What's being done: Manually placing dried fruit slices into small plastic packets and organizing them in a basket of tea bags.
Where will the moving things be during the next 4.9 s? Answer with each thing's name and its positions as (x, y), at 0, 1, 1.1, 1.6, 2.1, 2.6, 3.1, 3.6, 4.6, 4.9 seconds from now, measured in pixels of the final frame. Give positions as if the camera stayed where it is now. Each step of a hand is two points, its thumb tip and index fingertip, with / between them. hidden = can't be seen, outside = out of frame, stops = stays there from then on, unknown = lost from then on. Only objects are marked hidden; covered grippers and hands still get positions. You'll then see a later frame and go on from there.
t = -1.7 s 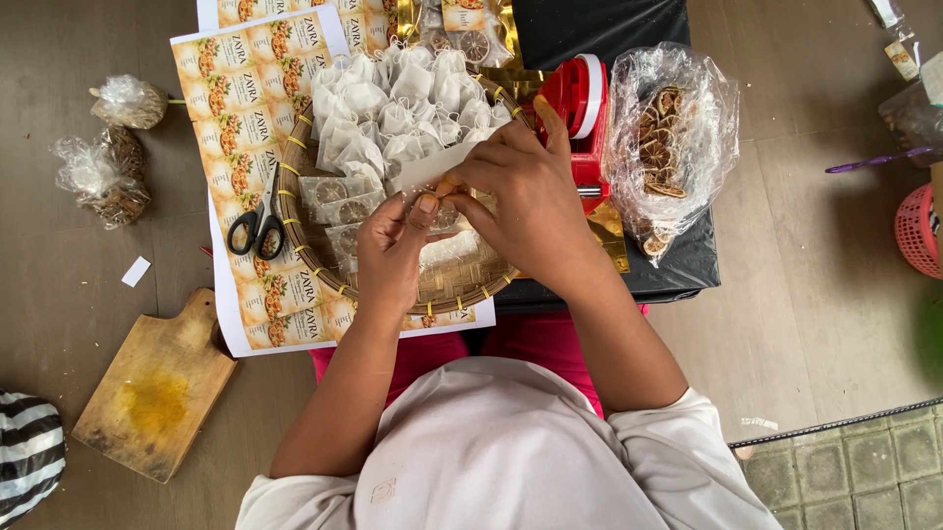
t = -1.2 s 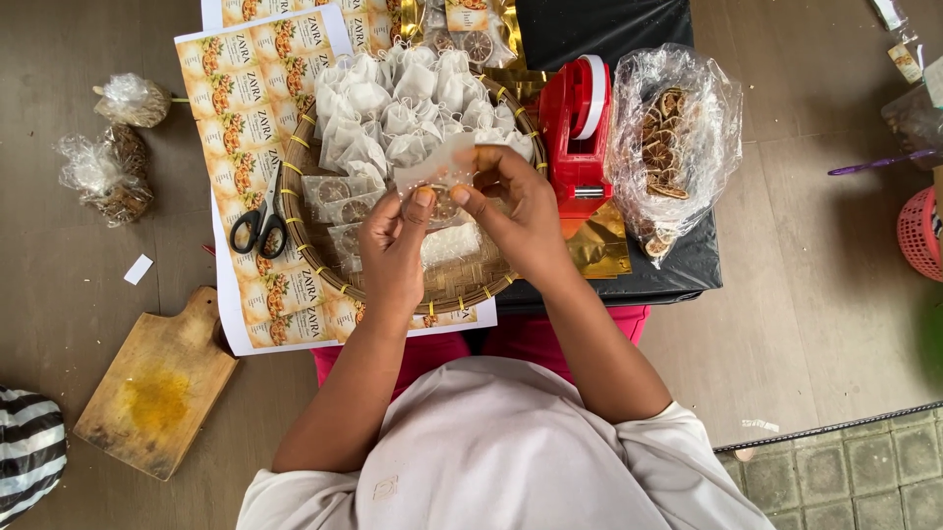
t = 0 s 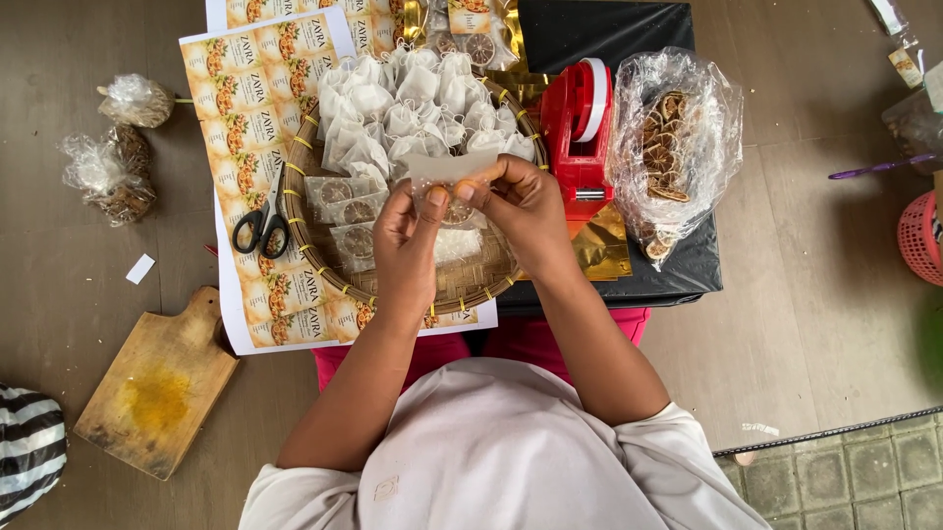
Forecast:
small clear plastic packet with dried citrus slice: (452, 190) (448, 177) (446, 177) (442, 188) (441, 195) (440, 186) (444, 189) (453, 225) (458, 227) (455, 203)
left hand: (445, 190)/(452, 185) (447, 206)/(440, 185) (438, 203)/(437, 185) (424, 202)/(427, 196) (429, 200)/(432, 198) (431, 192)/(432, 193) (418, 189)/(417, 180) (426, 215)/(422, 186) (422, 240)/(442, 223) (443, 206)/(446, 197)
right hand: (456, 184)/(466, 180) (452, 187)/(466, 187) (449, 192)/(465, 191) (445, 196)/(459, 192) (452, 195)/(475, 190) (462, 186)/(467, 166) (470, 181)/(472, 166) (478, 207)/(479, 177) (501, 206)/(488, 229) (493, 186)/(482, 208)

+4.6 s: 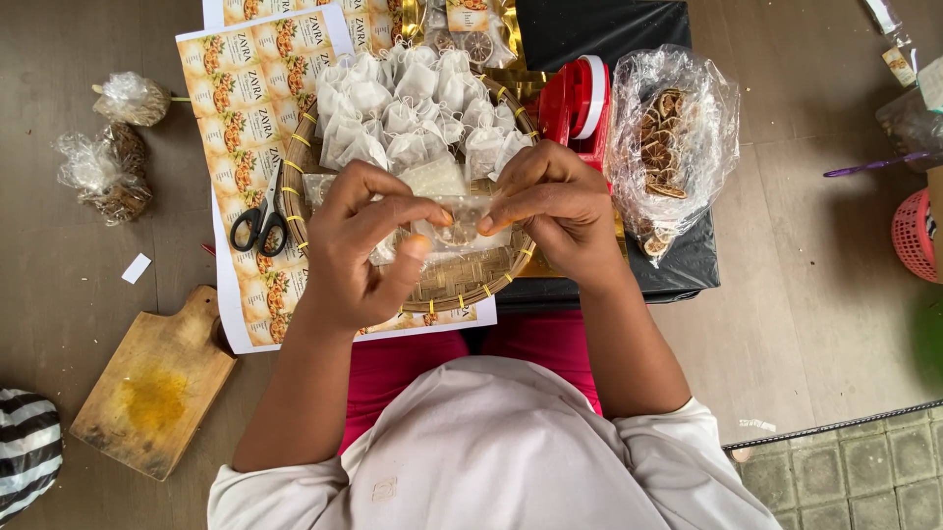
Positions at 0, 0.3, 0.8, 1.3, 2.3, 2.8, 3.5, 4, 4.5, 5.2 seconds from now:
small clear plastic packet with dried citrus slice: (458, 224) (455, 200) (444, 179) (438, 180) (438, 179) (442, 174) (440, 176) (431, 186) (435, 193) (439, 196)
small piece of clear tape: hidden hidden hidden hidden hidden hidden hidden hidden (596, 168) (585, 202)
left hand: (422, 237)/(442, 220) (443, 203)/(446, 194) (430, 180)/(438, 173) (406, 178)/(425, 173) (419, 185)/(418, 191) (441, 189)/(431, 181) (438, 190)/(433, 184) (425, 200)/(418, 196) (428, 207)/(422, 202) (431, 208)/(424, 201)
right hand: (501, 203)/(488, 225) (493, 184)/(481, 205) (459, 180)/(469, 175) (465, 175)/(475, 177) (452, 188)/(460, 174) (464, 176)/(470, 171) (470, 171)/(473, 168) (615, 159)/(617, 174) (607, 155)/(598, 173) (582, 207)/(588, 214)

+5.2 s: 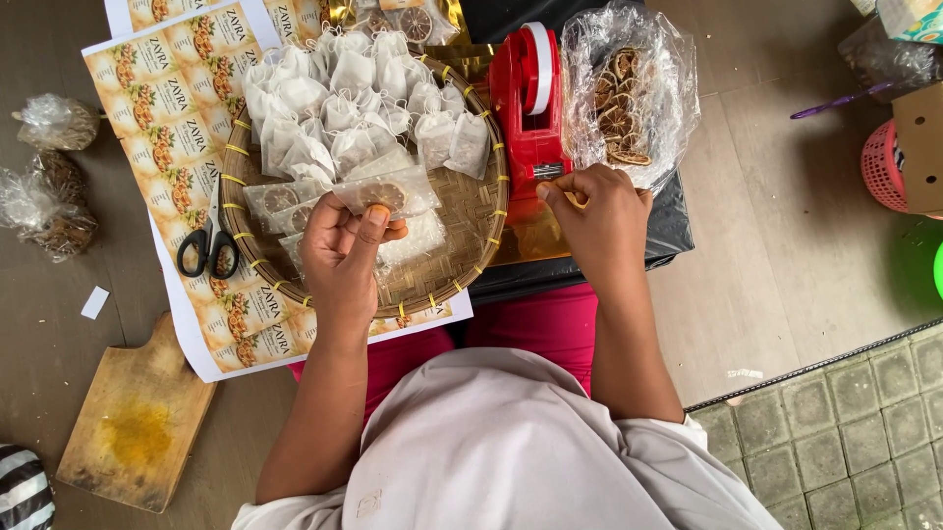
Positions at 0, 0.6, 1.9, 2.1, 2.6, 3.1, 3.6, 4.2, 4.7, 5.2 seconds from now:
small clear plastic packet with dried citrus slice: (386, 197) (393, 182) (391, 188) (388, 185) (395, 187) (378, 185) (379, 212) (375, 191) (382, 173) (379, 169)
small piece of clear tape: (544, 183) (476, 223) (401, 204) (396, 205) hidden hidden hidden hidden hidden hidden
left hand: (379, 211)/(372, 204) (392, 207)/(381, 193) (390, 206)/(379, 191) (384, 205)/(376, 195) (394, 208)/(387, 202) (368, 198)/(367, 197) (336, 192)/(352, 223) (322, 189)/(339, 200) (361, 200)/(356, 196) (357, 194)/(357, 197)
right hand: (541, 188)/(549, 195) (486, 231)/(483, 221) (407, 211)/(434, 182) (405, 214)/(444, 186) (400, 184)/(418, 171) (397, 219)/(400, 179) (398, 178)/(398, 187) (397, 193)/(401, 179) (418, 164)/(422, 173) (414, 181)/(417, 172)

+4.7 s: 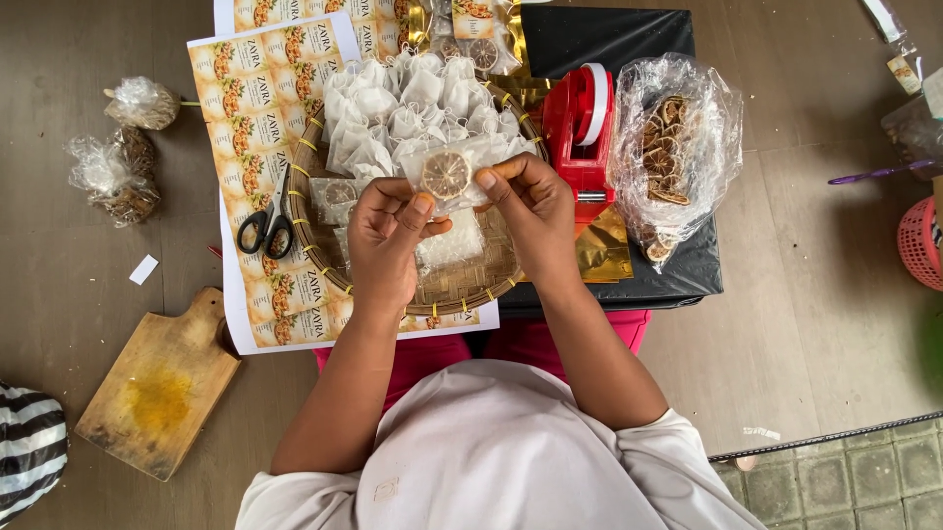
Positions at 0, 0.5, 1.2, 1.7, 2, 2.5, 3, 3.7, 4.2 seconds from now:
small clear plastic packet with dried citrus slice: (446, 175) (444, 172) (459, 201) (465, 182) (450, 168) (450, 173) (448, 180) (446, 183) (436, 167)
left hand: (424, 198)/(418, 194) (421, 192)/(418, 195) (441, 201)/(432, 168) (456, 187)/(446, 179) (434, 184)/(425, 190) (432, 189)/(421, 198) (420, 181)/(413, 190) (414, 185)/(411, 194) (417, 186)/(419, 172)
right hand: (481, 172)/(482, 180) (475, 186)/(476, 179) (473, 178)/(478, 166) (487, 157)/(492, 149) (477, 176)/(479, 163) (482, 171)/(482, 168) (473, 178)/(477, 174) (471, 178)/(477, 177) (451, 198)/(453, 183)

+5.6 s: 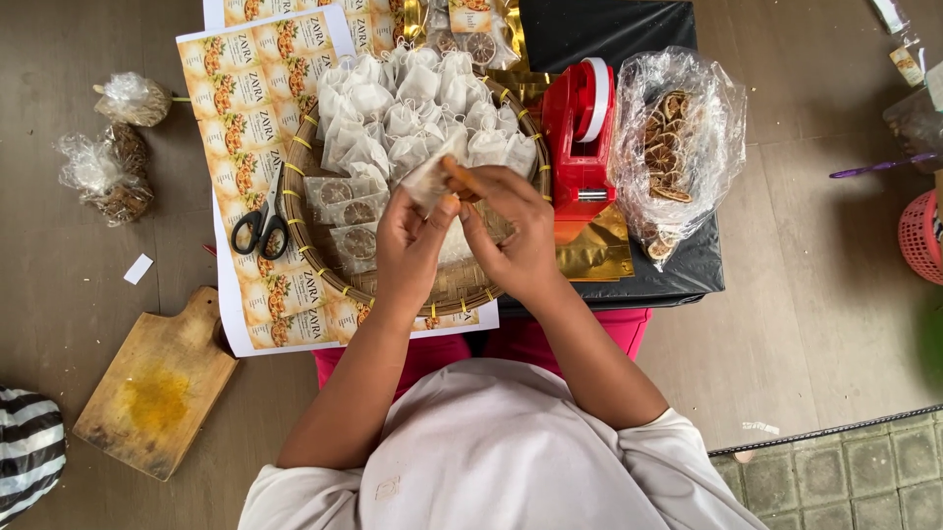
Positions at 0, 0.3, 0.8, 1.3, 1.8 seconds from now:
small clear plastic packet with dried citrus slice: (435, 174) (437, 180) (440, 195) (456, 180) (444, 189)
left hand: (447, 207)/(444, 189) (441, 195)/(448, 190) (403, 184)/(410, 197) (432, 200)/(429, 204) (442, 194)/(436, 182)
right hand: (461, 201)/(448, 166) (472, 183)/(484, 148) (467, 188)/(469, 188) (489, 171)/(488, 176) (477, 187)/(479, 188)

